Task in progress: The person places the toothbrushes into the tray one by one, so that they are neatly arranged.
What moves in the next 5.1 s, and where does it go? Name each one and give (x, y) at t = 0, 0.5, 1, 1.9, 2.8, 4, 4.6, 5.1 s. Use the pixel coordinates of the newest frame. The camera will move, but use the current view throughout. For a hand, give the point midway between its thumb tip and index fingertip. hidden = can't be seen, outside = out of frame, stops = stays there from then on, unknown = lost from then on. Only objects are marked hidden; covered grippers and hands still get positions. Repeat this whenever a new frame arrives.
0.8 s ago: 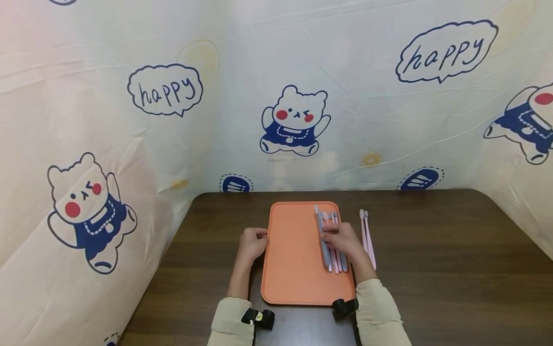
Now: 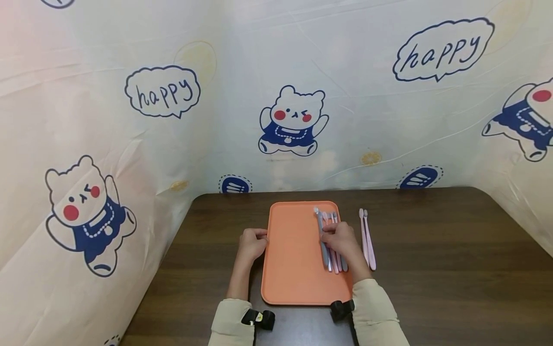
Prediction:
right hand: (315, 234) (319, 230) (320, 224) (328, 223) (354, 224) (364, 240) stops

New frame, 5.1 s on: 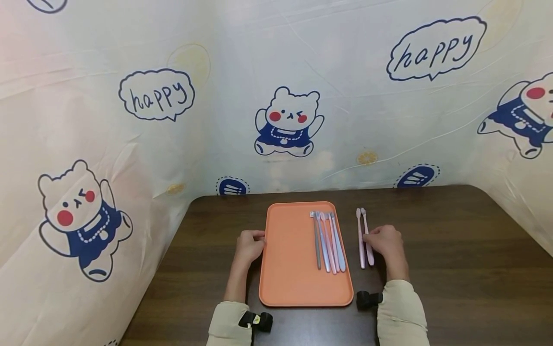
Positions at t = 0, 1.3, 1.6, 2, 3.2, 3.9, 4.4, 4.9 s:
lilac-pink toothbrush with thick handle: (366, 236) (364, 234) (362, 233) (359, 231) (351, 229) (345, 229) stops
right hand: (360, 240) (357, 235) (356, 235) (354, 234) (346, 231) (338, 230) (336, 231) (334, 231)

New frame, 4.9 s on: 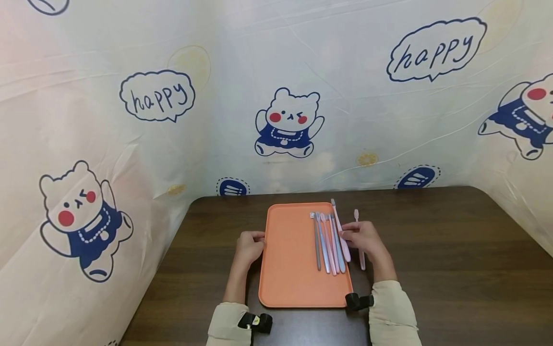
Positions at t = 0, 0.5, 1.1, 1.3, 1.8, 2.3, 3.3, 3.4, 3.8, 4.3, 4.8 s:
lilac-pink toothbrush with thick handle: (340, 231) (336, 231) (331, 232) (329, 232) (325, 233) (321, 234) (314, 237) stops
right hand: (334, 232) (329, 232) (325, 232) (323, 232) (317, 233) (314, 234) (307, 237) stops

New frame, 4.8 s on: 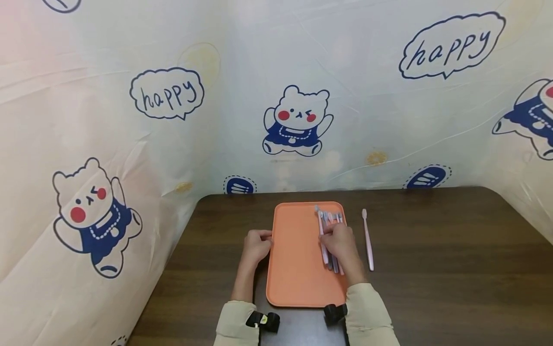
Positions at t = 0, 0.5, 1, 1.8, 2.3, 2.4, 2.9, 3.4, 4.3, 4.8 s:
right hand: (314, 236) (317, 232) (317, 228) (334, 224) (346, 226) (349, 227) (360, 230) (361, 236) (361, 242) (362, 244)

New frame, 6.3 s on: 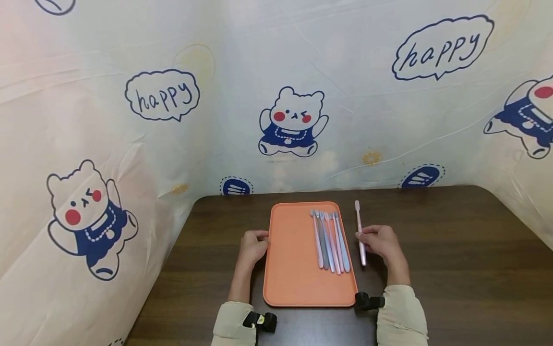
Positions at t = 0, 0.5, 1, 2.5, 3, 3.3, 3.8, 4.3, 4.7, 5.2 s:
slim pink toothbrush: (360, 234) (356, 232) (353, 230) (341, 231) (337, 231) (334, 231) (325, 233) (319, 234) (317, 235) (314, 235)
right hand: (352, 235) (348, 234) (344, 233) (333, 233) (330, 234) (327, 234) (317, 235) (311, 236) (309, 237) (304, 238)

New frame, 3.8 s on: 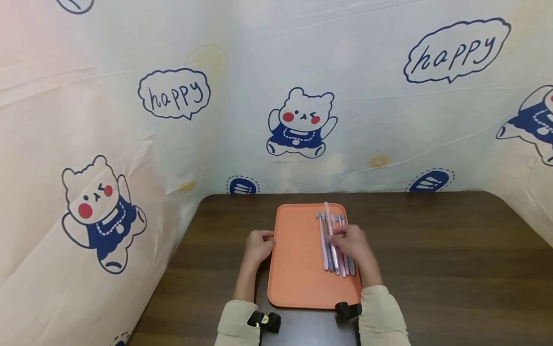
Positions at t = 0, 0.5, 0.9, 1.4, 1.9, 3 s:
slim pink toothbrush: (331, 235) (326, 236) (323, 236) (321, 237) (319, 238) (319, 242)
right hand: (323, 237) (317, 238) (315, 238) (310, 239) (310, 239) (317, 232)

